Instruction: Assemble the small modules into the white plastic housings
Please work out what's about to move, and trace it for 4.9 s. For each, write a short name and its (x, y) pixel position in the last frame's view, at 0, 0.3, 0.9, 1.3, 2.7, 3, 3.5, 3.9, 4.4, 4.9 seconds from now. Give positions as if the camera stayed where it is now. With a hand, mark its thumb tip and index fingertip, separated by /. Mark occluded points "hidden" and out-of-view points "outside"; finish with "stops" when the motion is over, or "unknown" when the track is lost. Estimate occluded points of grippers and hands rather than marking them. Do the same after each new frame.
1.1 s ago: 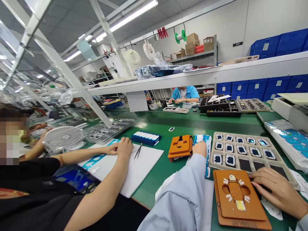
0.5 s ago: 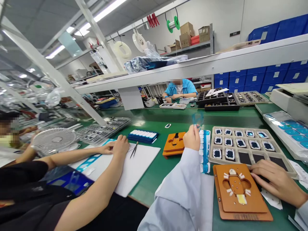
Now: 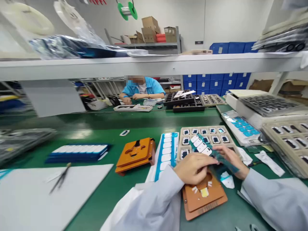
blue film strip with white covers: (212, 153) (214, 149) (211, 137) (204, 152) (203, 137) stops
thin white cover piece: hidden hidden hidden hidden (223, 142) (222, 141) (222, 143) (215, 151) (216, 160) (221, 158)
white plastic housing with module: hidden hidden hidden hidden (197, 151) (197, 153) (195, 148) (196, 157) (202, 161) (208, 163)
left hand: (208, 167)/(220, 163) (199, 143)/(202, 148) (208, 150)/(210, 153) (210, 154)/(213, 158) (201, 156)/(200, 155) (201, 160)/(196, 159) (202, 146)/(198, 148) (203, 162)/(199, 155) (209, 168)/(203, 154) (216, 176)/(213, 159)
right hand: (221, 146)/(213, 147) (220, 152)/(220, 149) (212, 153)/(213, 146) (213, 156)/(213, 149) (223, 141)/(225, 142) (223, 142)/(226, 143) (227, 140)/(221, 141) (214, 157)/(215, 148) (215, 166)/(212, 160) (220, 164)/(217, 158)

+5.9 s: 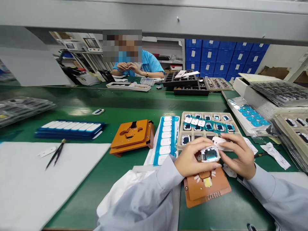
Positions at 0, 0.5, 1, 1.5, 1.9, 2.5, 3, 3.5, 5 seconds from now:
thin white cover piece: (219, 142) (217, 143) (228, 140) (216, 156) stops
white plastic housing with module: (210, 154) (210, 155) (212, 154) (214, 156) stops
left hand: (222, 171)/(220, 151) (222, 170)/(220, 149) (221, 168)/(213, 148) (223, 173)/(218, 147) stops
right hand: (221, 150)/(218, 147) (220, 148)/(219, 145) (227, 146)/(231, 142) (218, 160)/(218, 159) (218, 162)/(215, 162) stops

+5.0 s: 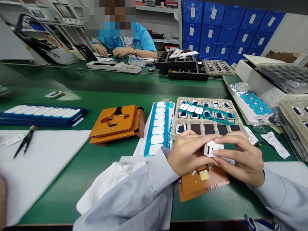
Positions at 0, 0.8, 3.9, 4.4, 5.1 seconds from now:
thin white cover piece: (215, 150) (215, 150) hidden (217, 143) (215, 146)
white plastic housing with module: (213, 150) (213, 151) hidden (216, 145) (214, 147)

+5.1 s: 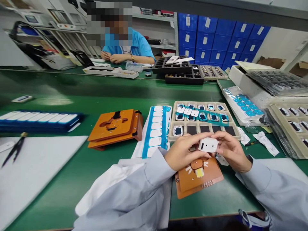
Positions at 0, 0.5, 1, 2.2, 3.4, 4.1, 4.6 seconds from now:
thin white cover piece: (209, 145) (211, 150) (216, 154) (220, 155) (215, 161) (212, 166) (212, 168)
white plastic housing with module: (207, 146) (210, 149) (216, 155) (219, 157) (215, 160) (210, 167) (210, 169)
left hand: (213, 156)/(212, 134) (212, 158)/(214, 143) (210, 157)/(216, 149) (209, 162)/(220, 152) (213, 168)/(217, 151) (219, 186)/(214, 159) (219, 186)/(211, 168)
right hand: (217, 149)/(212, 138) (220, 153)/(216, 145) (220, 157)/(216, 150) (216, 162)/(218, 159) (224, 159)/(218, 156) (219, 173)/(209, 172) (219, 174)/(209, 175)

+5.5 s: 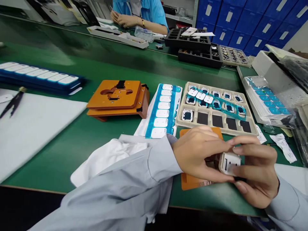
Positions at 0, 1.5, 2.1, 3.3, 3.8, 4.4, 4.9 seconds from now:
thin white cover piece: (231, 163) (235, 151) (238, 156) (239, 159) (239, 159) stops
white plastic housing with module: (229, 164) (233, 153) (235, 159) (235, 162) (235, 162) (236, 165) (236, 165)
left hand: (241, 183)/(232, 158) (243, 176)/(247, 149) (243, 188)/(246, 157) (245, 190)/(246, 160) (243, 188)/(249, 161) (245, 189)/(252, 164) (244, 191)/(254, 163)
right hand: (238, 177)/(232, 179) (233, 161)/(242, 158) (236, 170)/(248, 173) (236, 170)/(249, 174) (237, 170)/(249, 173) (235, 171)/(248, 175) (240, 170)/(249, 176)

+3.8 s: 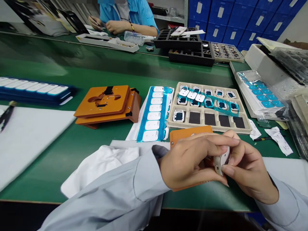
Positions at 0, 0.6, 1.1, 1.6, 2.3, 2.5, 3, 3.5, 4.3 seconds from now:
thin white cover piece: (224, 157) (226, 159) (226, 159) (225, 159) (225, 159) (225, 159) (227, 161) (231, 154) (224, 158)
white plastic housing with module: (220, 161) (221, 164) (221, 164) (221, 164) (221, 165) (221, 165) (224, 163) (229, 152) (223, 156)
left hand: (230, 187)/(231, 160) (231, 187)/(234, 162) (231, 190)/(235, 161) (232, 188)/(230, 162) (231, 190)/(229, 163) (230, 188)/(230, 162) (231, 187)/(240, 157) (229, 165)/(233, 150) (226, 159)/(227, 155)
right hand: (221, 169)/(235, 171) (219, 170)/(234, 173) (223, 169)/(234, 174) (221, 169)/(232, 174) (220, 167)/(233, 173) (221, 167)/(233, 174) (230, 161)/(238, 159) (227, 158)/(238, 150) (223, 161)/(230, 154)

